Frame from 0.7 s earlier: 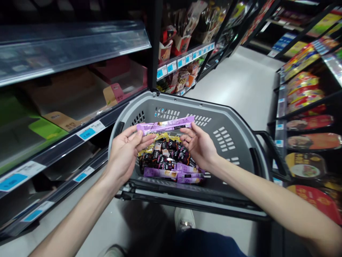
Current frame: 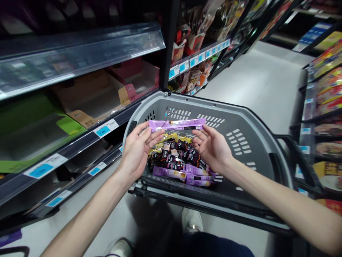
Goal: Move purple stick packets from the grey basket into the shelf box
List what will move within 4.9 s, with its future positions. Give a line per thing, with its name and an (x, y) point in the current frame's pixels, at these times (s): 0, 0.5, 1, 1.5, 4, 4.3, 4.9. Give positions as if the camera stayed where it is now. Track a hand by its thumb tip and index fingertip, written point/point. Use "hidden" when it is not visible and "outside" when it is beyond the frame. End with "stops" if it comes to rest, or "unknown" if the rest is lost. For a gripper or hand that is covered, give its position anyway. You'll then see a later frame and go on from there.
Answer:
purple stick packet: (177, 125) (178, 124) (178, 124) (187, 128) hidden hidden hidden
left hand: (151, 128)/(151, 124) (153, 131)/(152, 124) (155, 129)/(152, 123) (165, 132)/(164, 128) (173, 175)/(172, 172) (173, 171)/(171, 172) (176, 170)/(174, 171)

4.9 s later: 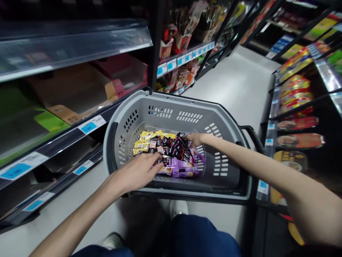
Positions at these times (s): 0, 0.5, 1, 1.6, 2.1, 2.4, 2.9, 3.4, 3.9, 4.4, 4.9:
purple stick packet: hidden hidden (163, 134) (162, 129) (156, 126) (158, 127) (157, 127) (158, 127) (161, 131) stops
left hand: (163, 163)/(162, 164) (161, 159)/(161, 160) (156, 152)/(156, 138) (153, 143)/(158, 133) (137, 132)/(138, 126) (139, 131)/(142, 127) (140, 131)/(138, 128) (143, 137)/(138, 128) (142, 140)/(147, 136) (143, 139)/(150, 135) (141, 139)/(145, 142)
right hand: (192, 148)/(184, 140) (186, 142)/(187, 140) (166, 131)/(164, 132) (162, 134)/(162, 120) (161, 125)/(158, 125) (158, 129)/(156, 128) (158, 132)/(155, 129) (159, 128)/(156, 129) (156, 136)/(152, 135) stops

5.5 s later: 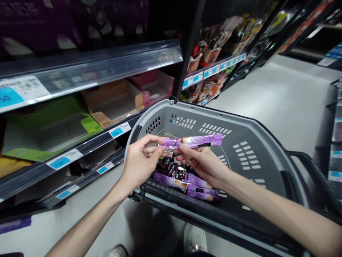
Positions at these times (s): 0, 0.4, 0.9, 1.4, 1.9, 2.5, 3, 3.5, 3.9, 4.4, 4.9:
purple stick packet: (192, 141) (183, 136) (171, 132) (169, 130) (168, 130) (168, 130) (168, 130) (168, 129) (168, 133) (175, 140) (181, 138)
left hand: (169, 148)/(164, 144) (157, 141)/(156, 138) (143, 133)/(142, 128) (141, 132)/(136, 129) (139, 133)/(133, 128) (139, 132)/(136, 124) (139, 132)/(136, 124) (139, 132)/(137, 123) (139, 130)/(140, 128) (165, 150)/(166, 141) (174, 155)/(172, 146)
right hand: (180, 146)/(176, 148) (187, 137)/(182, 143) (193, 133)/(191, 137) (197, 129)/(194, 136) (198, 129)/(194, 136) (196, 130)/(191, 135) (197, 129)/(191, 134) (197, 130)/(191, 134) (197, 129)/(191, 133) (198, 126)/(197, 132) (190, 135)/(187, 133)

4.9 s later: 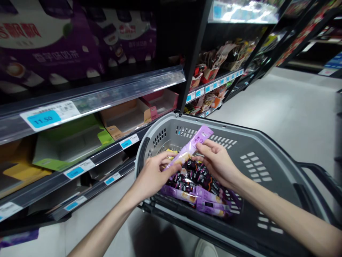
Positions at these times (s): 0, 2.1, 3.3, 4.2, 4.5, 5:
black and magenta sachet: hidden hidden hidden (184, 157) (178, 154) (167, 148)
black and magenta sachet: hidden hidden hidden (193, 164) (189, 168) (193, 171)
left hand: (182, 165)/(180, 157) (184, 183)/(183, 175) (181, 172)/(179, 168) (179, 174)/(178, 157) (174, 169)/(175, 154) (173, 166)/(164, 142)

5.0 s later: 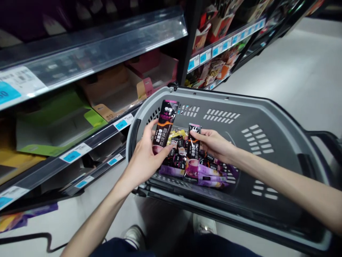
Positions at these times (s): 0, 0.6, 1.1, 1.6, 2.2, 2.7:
black and magenta sachet: (164, 126) (165, 128) (166, 132) (173, 142) (178, 137) (180, 141)
black and magenta sachet: (193, 149) (189, 147) (196, 138) (191, 147) (196, 141) (199, 140)
left hand: (171, 145)/(160, 120) (171, 146)/(161, 121) (168, 142)/(167, 132) (174, 151)/(174, 141) (170, 149)/(174, 140) (173, 152)/(176, 142)
right hand: (190, 134)/(187, 137) (185, 167)/(181, 161) (186, 159)/(186, 152) (179, 168)/(183, 160) (180, 158)/(188, 151) (182, 158)/(193, 152)

